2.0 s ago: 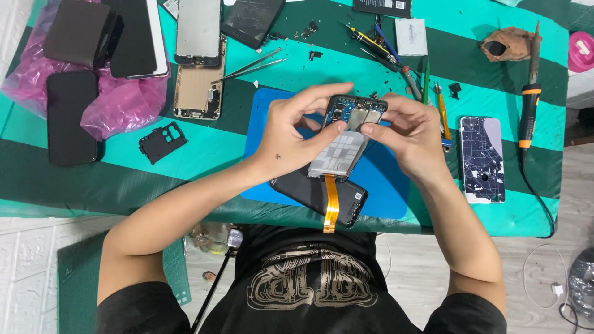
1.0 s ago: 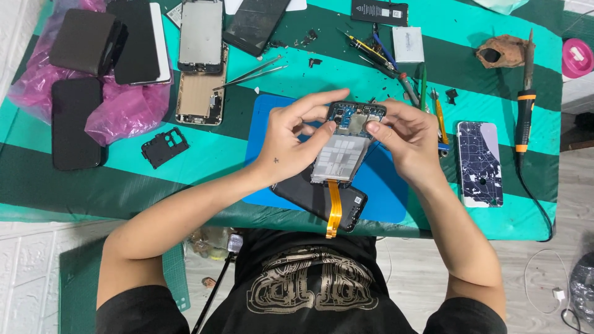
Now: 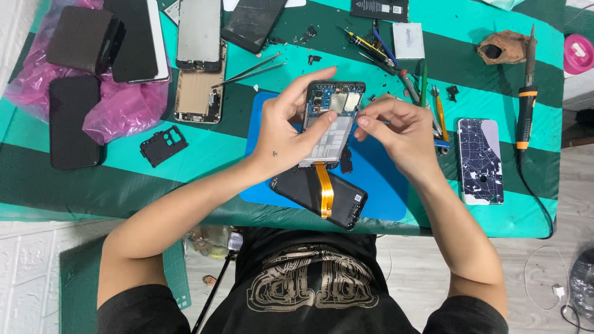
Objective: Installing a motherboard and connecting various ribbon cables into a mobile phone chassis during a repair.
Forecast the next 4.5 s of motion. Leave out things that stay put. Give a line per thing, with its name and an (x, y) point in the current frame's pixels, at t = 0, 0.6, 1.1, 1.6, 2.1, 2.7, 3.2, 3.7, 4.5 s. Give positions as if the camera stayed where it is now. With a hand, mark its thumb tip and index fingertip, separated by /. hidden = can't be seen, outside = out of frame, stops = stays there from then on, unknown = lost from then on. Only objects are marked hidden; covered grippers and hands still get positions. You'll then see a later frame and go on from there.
open phone chassis with blue motherboard and orange ribbon cable: (329, 123) (328, 121) (327, 125) (322, 127) (321, 130) (316, 146) (314, 150) (311, 138) (311, 128)
left hand: (336, 113)/(333, 72) (330, 108)/(319, 60) (324, 115)/(328, 80) (335, 122)/(325, 89) (340, 126)/(329, 100) (339, 141)/(322, 131) (338, 147)/(319, 145) (332, 127)/(313, 119) (328, 121)/(303, 91)
right hand: (357, 120)/(358, 116) (356, 126)/(357, 112) (349, 127)/(354, 121) (347, 132)/(357, 117) (346, 136)/(359, 119) (339, 149)/(354, 143) (335, 154)/(352, 154) (335, 144)/(348, 137) (333, 139)/(334, 139)

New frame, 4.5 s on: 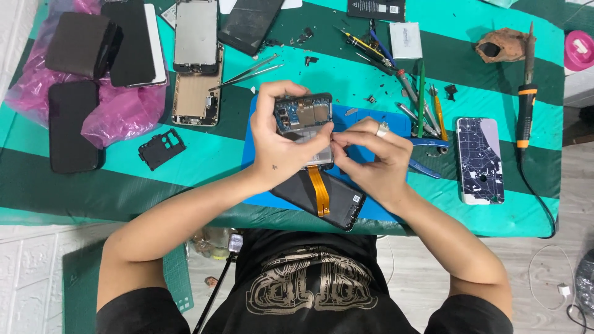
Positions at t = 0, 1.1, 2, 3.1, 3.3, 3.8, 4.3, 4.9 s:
open phone chassis with blue motherboard and orange ribbon cable: (307, 129) (304, 119) (300, 113) (304, 93) (329, 71) (341, 80) (329, 78) (348, 93)
left hand: (325, 122)/(299, 93) (325, 113)/(282, 59) (322, 108)/(281, 67) (326, 103)/(272, 42) (329, 107)/(305, 57) (326, 111)/(315, 58) (320, 108)/(306, 60) (336, 127)/(329, 81)
right hand: (330, 140)/(331, 140) (332, 144)/(332, 128) (333, 148)/(328, 116) (341, 141)/(343, 98) (352, 128)/(364, 84) (366, 110)/(366, 84) (344, 123)/(352, 101) (358, 111)/(369, 99)

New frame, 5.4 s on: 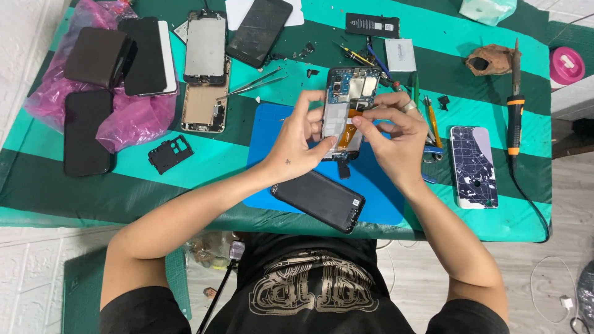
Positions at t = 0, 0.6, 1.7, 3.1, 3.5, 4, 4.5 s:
open phone chassis with blue motherboard and orange ribbon cable: (347, 112) (347, 112) (333, 126) (333, 133) stops
left hand: (335, 139)/(332, 100) (335, 140)/(334, 93) (334, 124)/(322, 107) (334, 134)/(331, 124) (334, 136)/(331, 127) (335, 134)/(335, 121) (336, 135)/(339, 120)
right hand: (356, 115)/(363, 114) (359, 117)/(364, 115) (341, 131)/(349, 127) (347, 132)/(350, 134) (344, 138)/(347, 139) stops

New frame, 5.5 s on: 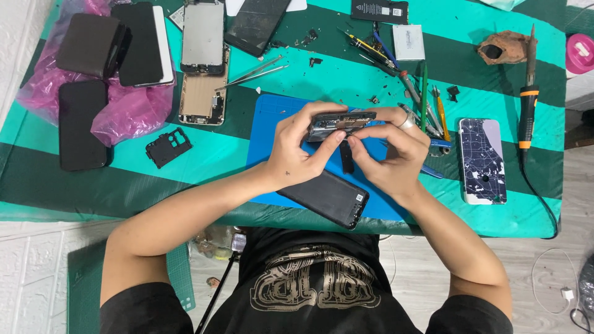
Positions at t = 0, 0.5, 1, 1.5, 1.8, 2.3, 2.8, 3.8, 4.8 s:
open phone chassis with blue motherboard and orange ribbon cable: (338, 126) (339, 126) (337, 127) (337, 126) (338, 126) (340, 128) (339, 128) (331, 127) (313, 105)
left hand: (340, 128)/(345, 108) (339, 128)/(344, 111) (338, 128)/(343, 111) (338, 127)/(332, 107) (342, 129)/(337, 114) (342, 131)/(338, 114) (343, 129)/(340, 105) (337, 130)/(328, 102) (321, 102)/(303, 67)
right hand: (350, 132)/(354, 134) (348, 130)/(353, 135) (349, 131)/(354, 135) (350, 129)/(354, 132) (350, 128)/(356, 131) (352, 130)/(372, 118) (353, 129)/(361, 117) (354, 132)/(369, 114) (352, 182)/(342, 155)

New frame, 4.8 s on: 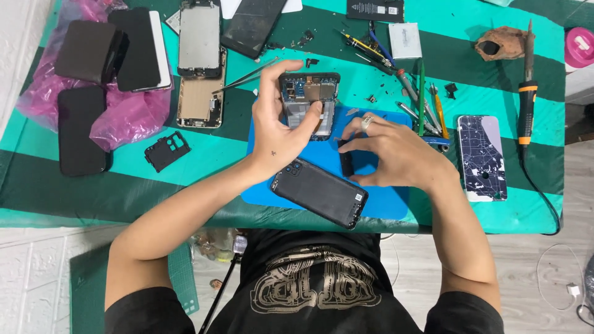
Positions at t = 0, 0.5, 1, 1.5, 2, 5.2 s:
open phone chassis with blue motherboard and orange ribbon cable: (309, 105) (300, 106) (303, 104) (307, 106) (307, 106) (262, 53)
small black oblong speaker module: (346, 159) (352, 155) (360, 153) (360, 142) (362, 142) (365, 148)
left hand: (317, 102)/(299, 68) (308, 95)/(285, 69) (306, 93)/(286, 67) (316, 97)/(294, 69) (314, 96)/(294, 69) (245, 29)/(244, 27)
right hand: (351, 181)/(341, 154) (348, 173)/(345, 153) (357, 170)/(346, 149) (342, 141)/(342, 135) (348, 136)/(341, 133) (390, 96)/(381, 88)

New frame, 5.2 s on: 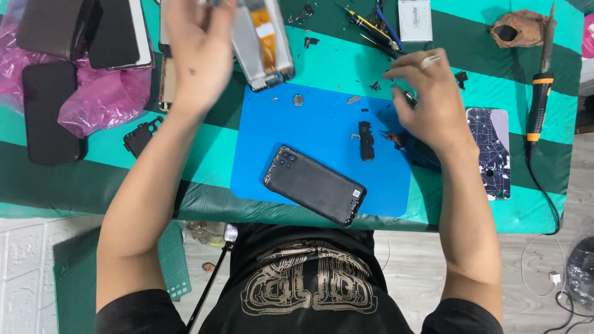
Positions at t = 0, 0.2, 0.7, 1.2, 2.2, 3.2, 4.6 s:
open phone chassis with blue motherboard and orange ribbon cable: (255, 32) (278, 45) (292, 62) (296, 72) (297, 74) (308, 82) (397, 42)
left hand: (236, 2)/outside (263, 19)/outside (276, 38)/(284, 6) (279, 43)/(285, 9) (281, 46)/(286, 8) (282, 49)/(296, 13) (341, 128)/(345, 115)
right hand: (397, 86)/(387, 76) (384, 92)/(376, 84) (378, 91)/(376, 80) (378, 89)/(374, 82) (389, 82)/(379, 65) (370, 95)/(359, 84) (402, 79)/(403, 66)

